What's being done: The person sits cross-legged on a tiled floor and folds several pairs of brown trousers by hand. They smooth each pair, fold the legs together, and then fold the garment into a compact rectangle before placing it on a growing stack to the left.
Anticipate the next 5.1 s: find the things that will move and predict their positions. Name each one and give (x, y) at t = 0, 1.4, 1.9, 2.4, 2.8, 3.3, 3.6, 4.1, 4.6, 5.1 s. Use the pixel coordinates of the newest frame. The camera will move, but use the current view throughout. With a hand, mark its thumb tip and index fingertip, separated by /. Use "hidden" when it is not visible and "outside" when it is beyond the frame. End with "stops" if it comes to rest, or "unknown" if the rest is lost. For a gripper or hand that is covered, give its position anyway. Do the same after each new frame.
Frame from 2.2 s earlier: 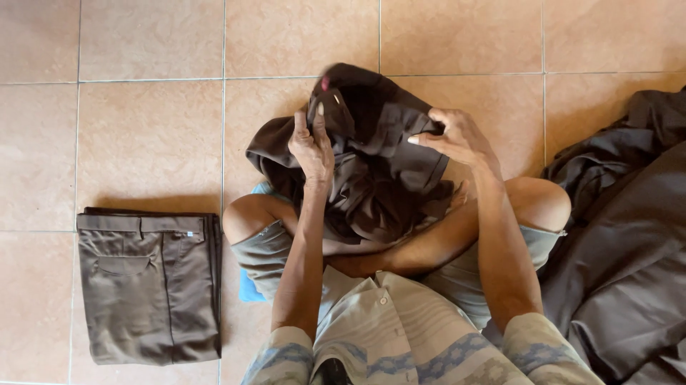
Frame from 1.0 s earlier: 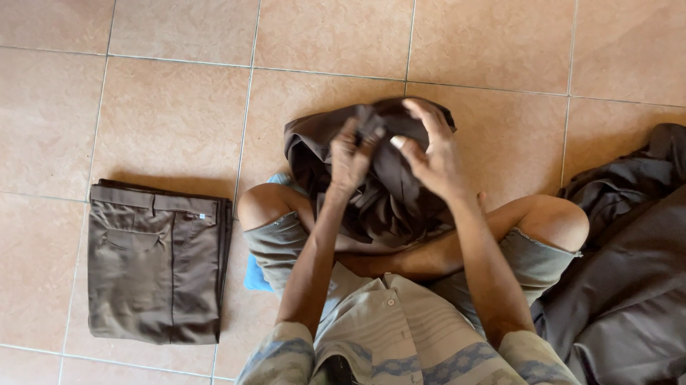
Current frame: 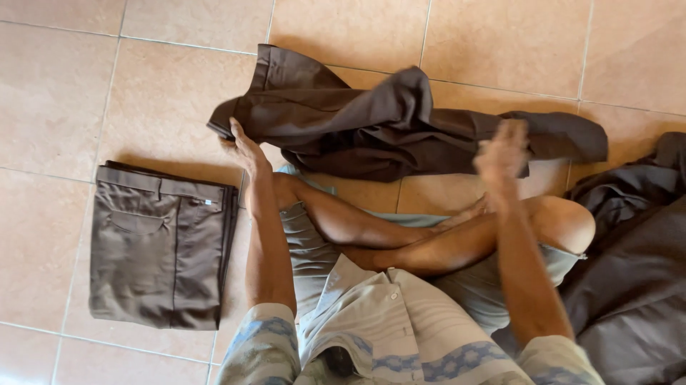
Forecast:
dark brown trousers: (375, 126) (397, 126) (398, 122) (400, 121) (403, 123) (405, 120) (401, 127) stops
left hand: (235, 119)/(228, 129) (228, 129)/(218, 142) (228, 130)/(219, 146) (229, 131)/(222, 144) (228, 132)/(223, 143) (228, 133)/(222, 147) (228, 132)/(223, 146) (228, 135)/(224, 147) (228, 136)/(224, 150) (248, 119)/(208, 134)
right hand: (482, 144)/(509, 122) (416, 187)/(418, 169) (483, 142)/(495, 140) (428, 158)/(435, 146) (428, 158)/(428, 158) (454, 146)/(448, 143) (433, 191)/(433, 190) (428, 170)/(431, 170) (440, 149)/(437, 149) (446, 136)/(444, 141)

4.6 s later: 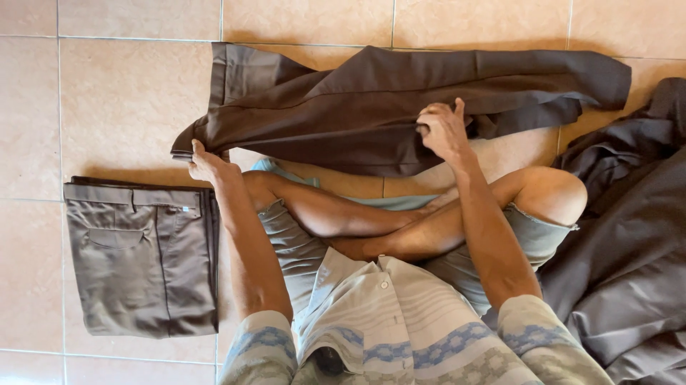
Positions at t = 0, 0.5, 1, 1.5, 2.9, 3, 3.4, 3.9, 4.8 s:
dark brown trousers: (377, 107) (375, 108) (384, 107) (341, 108) (326, 95) (329, 93) (328, 98) (325, 101) (338, 101)
left hand: (193, 138)/(192, 152) (207, 120)/(166, 142) (358, 103)/(371, 92) (219, 92)/(223, 75) (312, 140)/(301, 108) (314, 145)/(304, 112) (316, 144)/(317, 143) (318, 161)/(319, 155) (342, 158)/(341, 158)
right hand: (422, 126)/(419, 126) (425, 114)/(423, 120) (413, 105)/(414, 105) (478, 99)/(472, 78) (451, 129)/(471, 117) (445, 131)/(451, 129) (461, 108)/(464, 117) (463, 118)/(468, 120) (484, 114)/(494, 122)

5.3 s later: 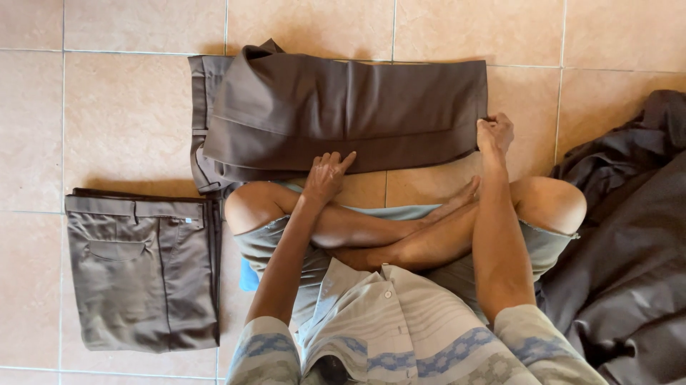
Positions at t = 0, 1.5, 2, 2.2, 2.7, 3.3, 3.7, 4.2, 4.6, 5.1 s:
dark brown trousers: (338, 115) (355, 118) (350, 114) (350, 114) (342, 117) (347, 114) (346, 114) (348, 108) (338, 104) (337, 108)
left hand: (336, 172)/(354, 154) (354, 166)/(331, 132) (324, 164)/(322, 130) (341, 160)/(325, 139) (249, 140)/(262, 152) (230, 143)/(251, 159) (216, 144)/(240, 168) (220, 77)/(216, 84) (246, 152)/(229, 163) (318, 133)/(285, 120)
right hand: (481, 122)/(487, 118) (433, 142)/(457, 121) (411, 152)/(441, 121) stops

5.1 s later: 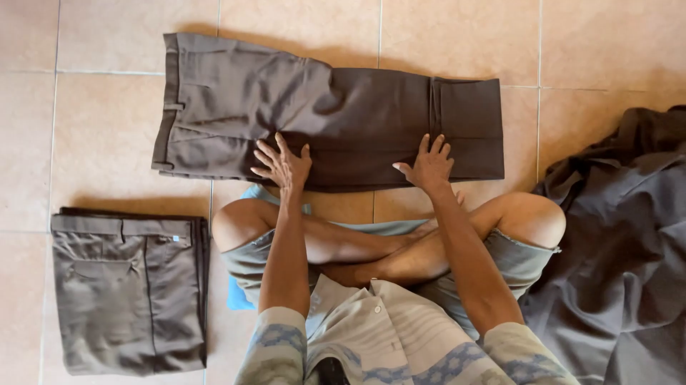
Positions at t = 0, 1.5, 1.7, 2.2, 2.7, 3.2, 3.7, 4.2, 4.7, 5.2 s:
dark brown trousers: (327, 123) (319, 130) (312, 124) (299, 127) (306, 129) (315, 129) (315, 129) (325, 131) (273, 126) (333, 130)
left hand: (308, 148)/(276, 135) (430, 148)/(420, 148) (386, 132)/(378, 131) (335, 142)/(322, 144) (343, 153)/(332, 150) (342, 156)/(337, 152) (336, 157)/(332, 153) (346, 163)/(346, 159) (319, 176)/(326, 175) (401, 202)/(399, 202)
right hand: (398, 166)/(428, 137) (454, 143)/(458, 142) (461, 140)/(460, 139) (437, 134)/(445, 136) (450, 136)/(458, 141) (451, 143)/(465, 143) (449, 143)/(459, 144) (458, 132)/(469, 136) (337, 131)/(340, 125) (416, 147)/(426, 148)

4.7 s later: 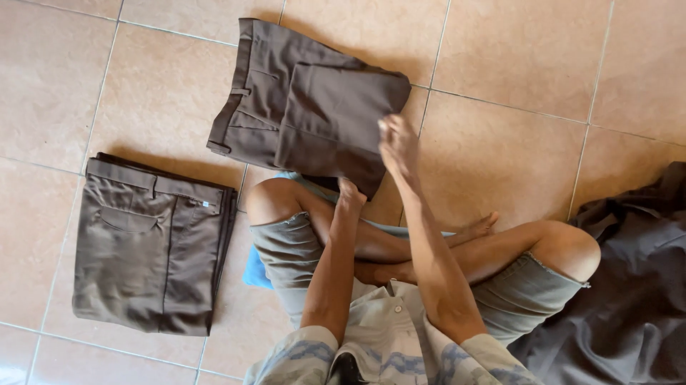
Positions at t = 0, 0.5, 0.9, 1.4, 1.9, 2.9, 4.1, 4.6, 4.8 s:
dark brown trousers: (316, 110) (370, 126) (373, 129) (358, 129) (362, 129) (371, 131) (408, 140) (409, 97) (394, 128)
left hand: (352, 169)/(358, 169) (424, 210)/(422, 210) (358, 151)/(340, 145) (298, 139)/(282, 136) (293, 140)/(284, 141) (318, 141)/(282, 133) (443, 246)/(432, 240) (364, 170)/(367, 152) (380, 224)/(378, 203)
right hand: (382, 127)/(385, 121) (450, 159)/(459, 161) (447, 163)/(450, 169) (419, 164)/(426, 169) (421, 163)/(427, 167) (400, 155)/(413, 134) (391, 135)/(405, 147) (470, 123)/(478, 102) (461, 158)/(478, 156)

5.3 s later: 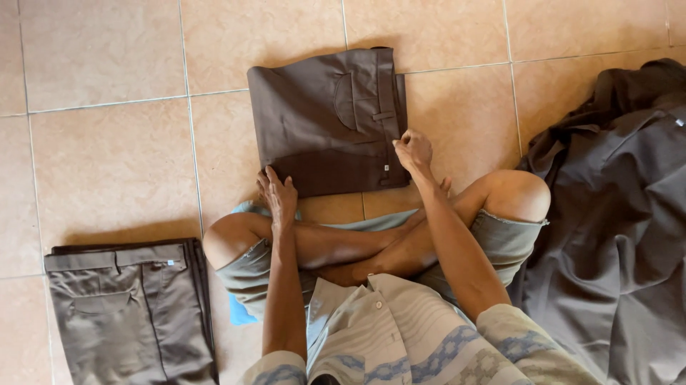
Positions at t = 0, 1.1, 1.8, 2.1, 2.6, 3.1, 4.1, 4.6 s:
dark brown trousers: (330, 124) (345, 125) (343, 120) (345, 122) (325, 130) (328, 127) stops
left hand: (287, 175)/(266, 164) (307, 145)/(283, 128) (297, 108)/(261, 95) (296, 157)/(260, 154) (272, 179)/(249, 170) (304, 161)/(277, 147) (315, 158)/(274, 142) (333, 165)/(305, 136)
right hand: (395, 141)/(401, 143) (332, 187)/(341, 150) (334, 188)/(342, 152) (334, 186)/(343, 150) (378, 154)/(389, 144) (401, 138)/(407, 139) (350, 151)/(370, 120) (328, 173)/(333, 138)

